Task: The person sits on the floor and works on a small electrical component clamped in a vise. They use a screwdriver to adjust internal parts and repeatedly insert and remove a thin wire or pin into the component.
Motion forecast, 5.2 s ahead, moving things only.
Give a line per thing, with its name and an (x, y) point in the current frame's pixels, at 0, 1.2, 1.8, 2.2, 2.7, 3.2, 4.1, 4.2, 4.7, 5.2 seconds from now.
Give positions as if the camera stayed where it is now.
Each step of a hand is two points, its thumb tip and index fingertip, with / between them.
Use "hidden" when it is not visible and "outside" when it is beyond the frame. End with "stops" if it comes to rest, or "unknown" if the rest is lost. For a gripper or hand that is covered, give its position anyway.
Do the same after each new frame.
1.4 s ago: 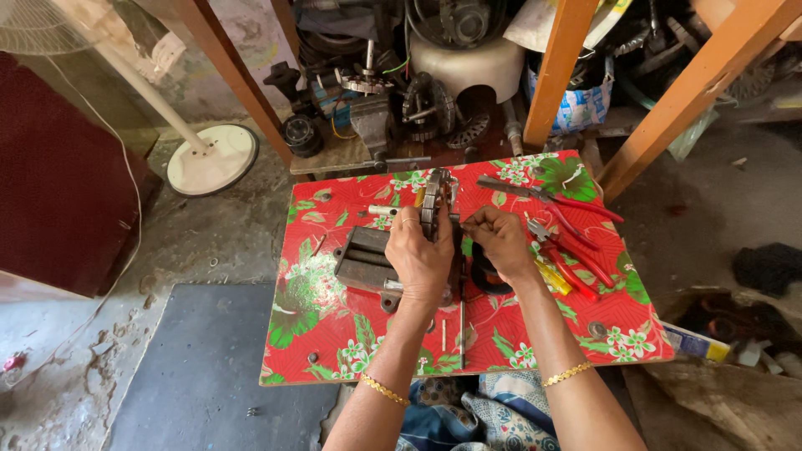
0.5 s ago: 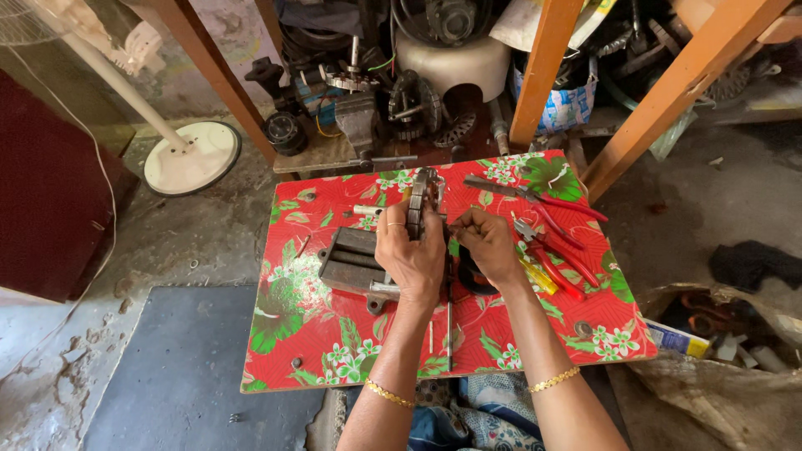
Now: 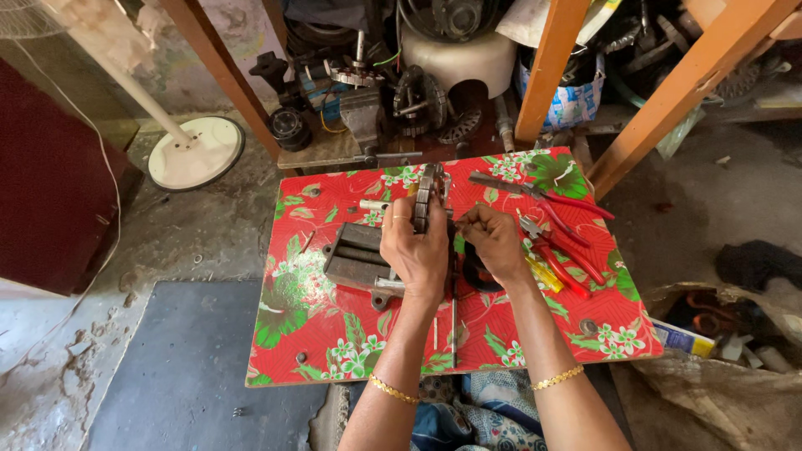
thin copper wire: (455, 223) (455, 224) (455, 223) (454, 223) (453, 223) (452, 224) (435, 219) (433, 221) stops
left hand: (432, 202)/(417, 199) (440, 208)/(415, 200) (435, 211)/(414, 192) (437, 213)/(413, 199) (435, 220)/(412, 197) (431, 224)/(408, 198) stops
right hand: (460, 227)/(459, 226) (462, 226)/(460, 225) (461, 226)/(460, 226) (461, 225)/(459, 225) (460, 226)/(458, 225) (457, 226)/(458, 227) (436, 229)/(438, 219) (432, 235)/(437, 222) stops

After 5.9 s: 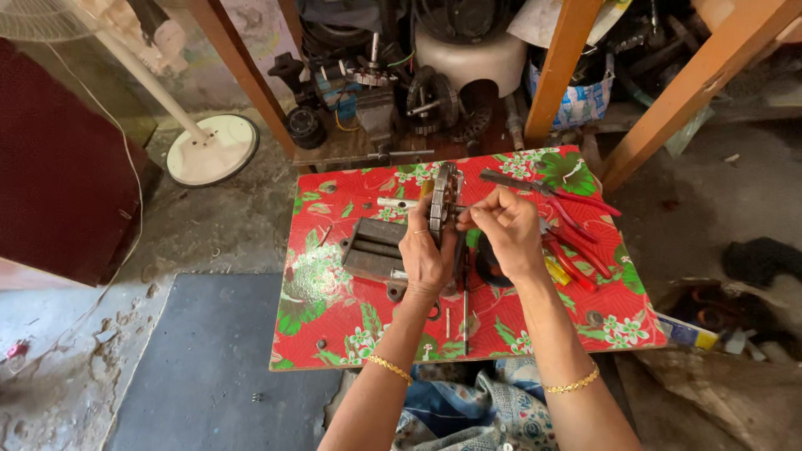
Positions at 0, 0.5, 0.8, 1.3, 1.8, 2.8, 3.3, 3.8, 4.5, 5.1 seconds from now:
thin copper wire: (465, 209) (459, 218) (467, 234) (475, 264) (456, 222) (450, 212) (421, 226) (411, 238) (441, 209) (454, 202)
left hand: (448, 222)/(429, 195) (453, 225)/(428, 190) (452, 236)/(425, 200) (468, 238)/(465, 240) (451, 227)/(454, 229) (405, 211)/(402, 215) (410, 229)/(408, 233) (410, 247)/(408, 242) (420, 201)/(414, 209) (424, 195)/(421, 203)
right hand: (474, 210)/(475, 213) (461, 223)/(463, 222) (475, 237)/(480, 234) (486, 280)/(485, 270) (464, 228)/(462, 218) (460, 216)/(460, 218) (439, 239)/(433, 223) (425, 245)/(412, 227) (455, 213)/(458, 212) (471, 206)/(476, 208)

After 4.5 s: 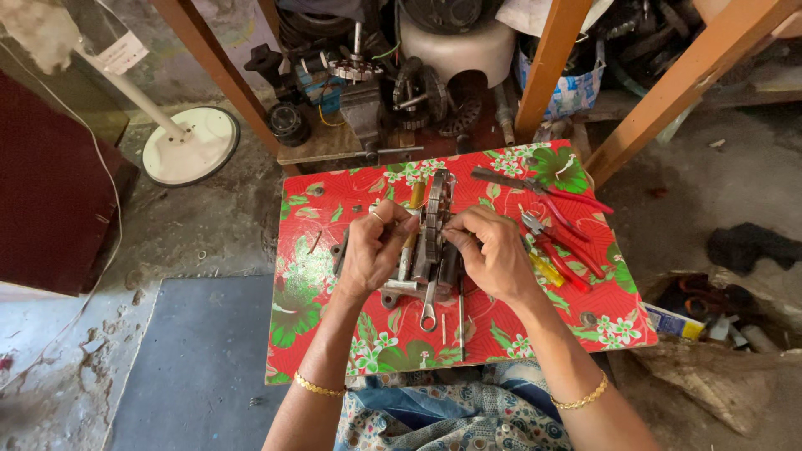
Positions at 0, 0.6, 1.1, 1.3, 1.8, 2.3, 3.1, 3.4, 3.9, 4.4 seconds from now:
thin copper wire: (434, 228) (447, 218) (449, 214) (448, 209) (441, 196) (431, 209) (401, 249) (395, 252) (425, 224) (435, 211)
left hand: (412, 219)/(405, 227) (416, 212)/(413, 220) (400, 203)/(404, 210) (390, 194)/(394, 199) (389, 171)/(389, 179) (381, 196)/(380, 204) (390, 247)/(387, 258) (376, 223)/(380, 233) (413, 213)/(413, 223) (407, 200)/(409, 209)
right hand: (449, 232)/(452, 231) (465, 223)/(470, 224) (471, 212)/(468, 220) (466, 212)/(462, 219) (458, 201)/(467, 205) (452, 215)/(452, 210) (418, 270)/(410, 243) (414, 264)/(411, 256) (441, 231)/(432, 229) (453, 212)/(453, 216)

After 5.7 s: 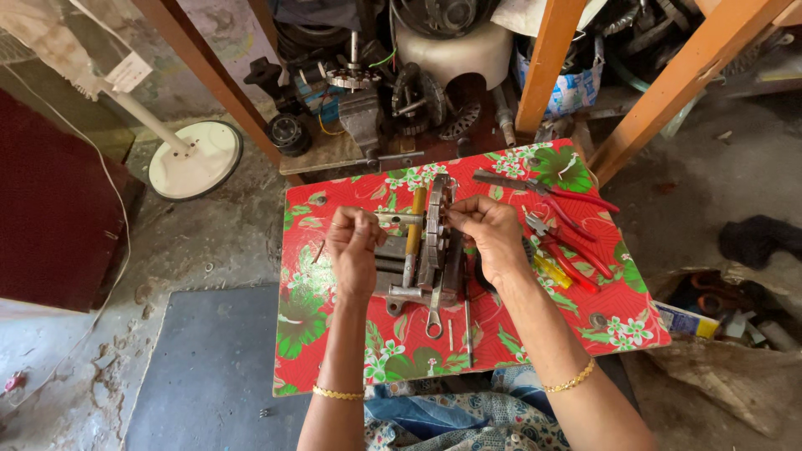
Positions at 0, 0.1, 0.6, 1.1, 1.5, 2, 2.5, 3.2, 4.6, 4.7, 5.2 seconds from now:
thin copper wire: (429, 215) (427, 216) (426, 230) (398, 275) (389, 261) (426, 228) (437, 223) (442, 209) (415, 236) (396, 251) (402, 254)
left hand: (365, 215)/(365, 223) (380, 220)/(382, 228) (393, 249)/(393, 255) (393, 290)/(391, 285) (370, 252)/(379, 256) (403, 221)/(407, 229) (409, 213)/(410, 224) (379, 202)/(383, 207) (352, 256)/(357, 258) (356, 260)/(360, 260) (382, 241)/(391, 246)
right hand: (451, 215)/(452, 211) (450, 216)/(452, 212) (456, 217)/(455, 218) (413, 281)/(399, 260) (407, 265)/(408, 263) (446, 230)/(448, 233) (460, 227)/(462, 222) (453, 216)/(457, 220) (457, 224)/(459, 225) (427, 257)/(425, 247) (429, 260)/(420, 252)

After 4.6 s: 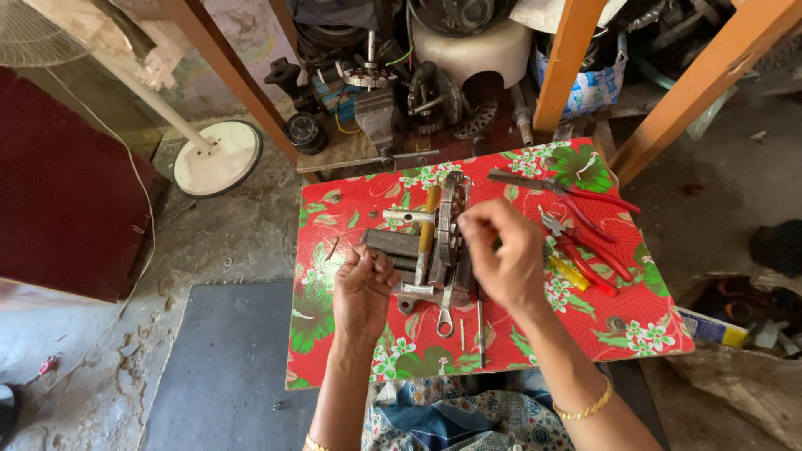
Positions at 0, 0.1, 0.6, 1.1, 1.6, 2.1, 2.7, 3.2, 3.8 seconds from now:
thin copper wire: (426, 233) (406, 247) (412, 251) (439, 231) (453, 218) (444, 204) (431, 234) (419, 251) (417, 239)
left hand: (363, 252)/(367, 255) (366, 256)/(370, 257) (392, 237)/(401, 243) (422, 226)/(432, 225) (409, 223)/(419, 227) (388, 206)/(388, 221) (371, 274)/(370, 285) (402, 255)/(402, 261) (412, 226)/(415, 231)
right hand: (469, 222)/(470, 223) (437, 254)/(435, 244) (439, 258)/(430, 250) (463, 227)/(451, 228) (479, 217)/(477, 220) (466, 202)/(472, 209) (479, 212)/(476, 211) (442, 254)/(436, 250) (426, 243)/(425, 239)

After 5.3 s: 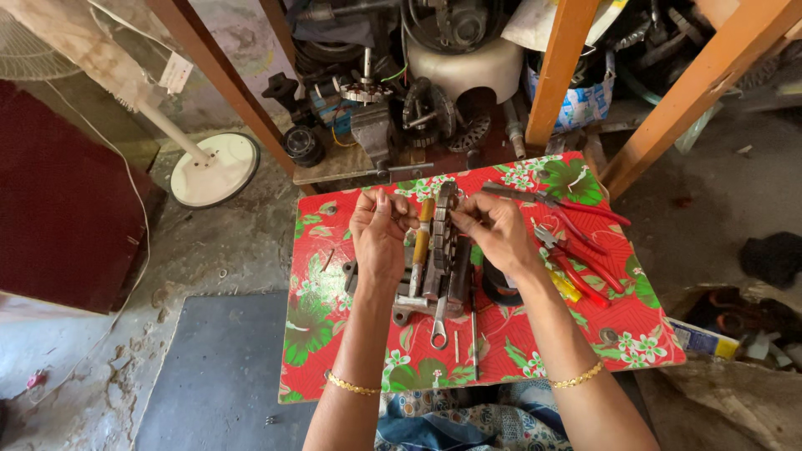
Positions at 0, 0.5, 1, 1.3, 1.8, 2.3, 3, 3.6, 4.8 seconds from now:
thin copper wire: (434, 210) (435, 227) (427, 258) (435, 264) (441, 261) (436, 269) (436, 276) (441, 290) (462, 266)
left hand: (380, 193)/(389, 198) (362, 228)/(365, 234) (398, 258)/(400, 264) (399, 259)/(400, 267) (396, 258)/(399, 267) (383, 264)/(383, 271) (390, 273)/(390, 276) (382, 281)/(384, 288) (411, 266)/(415, 278)
right hand: (453, 216)/(457, 221) (463, 221)/(467, 213) (489, 247)/(482, 239) (474, 278)/(472, 238) (465, 257)/(473, 258) (480, 274)/(486, 271) (460, 274)/(465, 273) (496, 303)/(496, 284) (513, 269)/(518, 266)

